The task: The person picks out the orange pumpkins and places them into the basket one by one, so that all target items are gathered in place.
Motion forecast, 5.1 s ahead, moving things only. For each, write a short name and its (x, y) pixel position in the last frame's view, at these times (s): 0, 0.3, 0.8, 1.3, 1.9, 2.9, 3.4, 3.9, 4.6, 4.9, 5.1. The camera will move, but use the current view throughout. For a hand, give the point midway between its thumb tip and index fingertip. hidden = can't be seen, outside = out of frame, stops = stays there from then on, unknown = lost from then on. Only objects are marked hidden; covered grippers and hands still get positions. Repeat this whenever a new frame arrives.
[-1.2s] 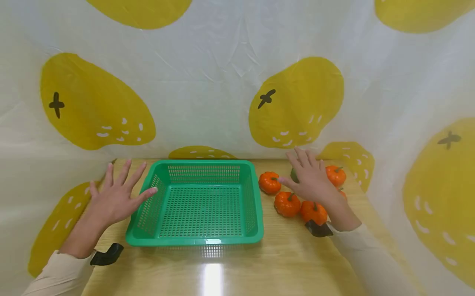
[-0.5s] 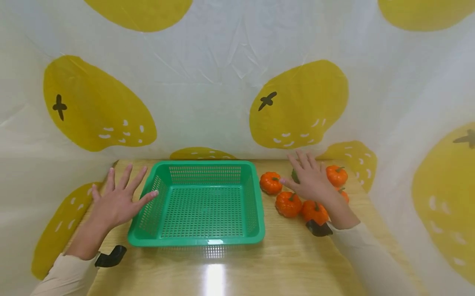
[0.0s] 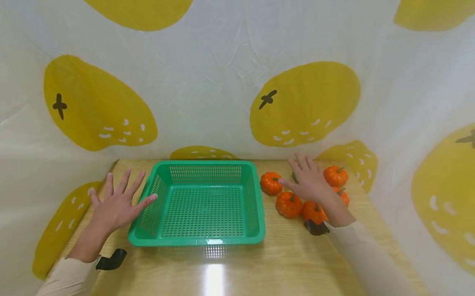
small orange pumpkin: (271, 183) (271, 183) (271, 183) (271, 183) (271, 183) (270, 183) (272, 180) (272, 178) (272, 174) stops
left hand: (153, 184) (153, 185) (153, 189) (150, 191) stops

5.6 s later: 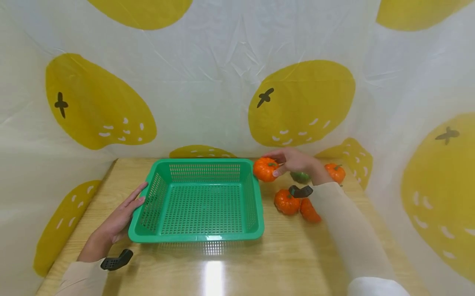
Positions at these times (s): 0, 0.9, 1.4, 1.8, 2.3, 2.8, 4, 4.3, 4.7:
small orange pumpkin: (266, 169) (255, 169) (247, 171) (242, 171) (237, 172) (233, 173) (224, 177) (221, 177) (218, 177)
right hand: (272, 166) (261, 167) (253, 168) (248, 168) (243, 170) (239, 171) (229, 175) (226, 175) (222, 175)

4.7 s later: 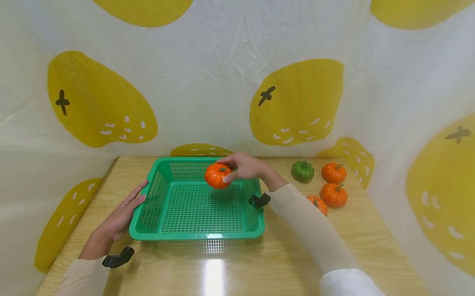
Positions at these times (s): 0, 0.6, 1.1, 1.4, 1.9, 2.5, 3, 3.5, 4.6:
small orange pumpkin: (218, 176) (212, 176) (208, 176) (205, 177) (201, 175) (197, 174) (193, 175) (191, 176) (185, 179)
right hand: (223, 173) (217, 173) (212, 174) (209, 175) (206, 172) (202, 171) (198, 172) (195, 173) (190, 175)

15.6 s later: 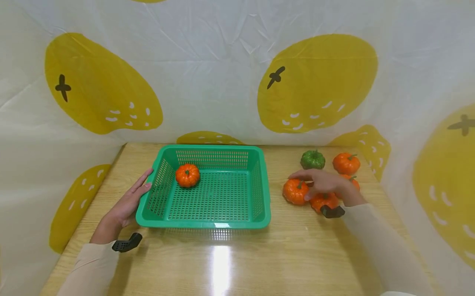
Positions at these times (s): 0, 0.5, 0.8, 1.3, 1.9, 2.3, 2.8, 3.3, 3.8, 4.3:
small orange pumpkin: (295, 192) (294, 191) (292, 188) (290, 182) (288, 179) (286, 177) (281, 176) (276, 173) (271, 173) (264, 171)
right hand: (302, 189) (299, 188) (299, 185) (296, 179) (295, 175) (293, 174) (288, 172) (282, 171) (278, 170) (272, 168)

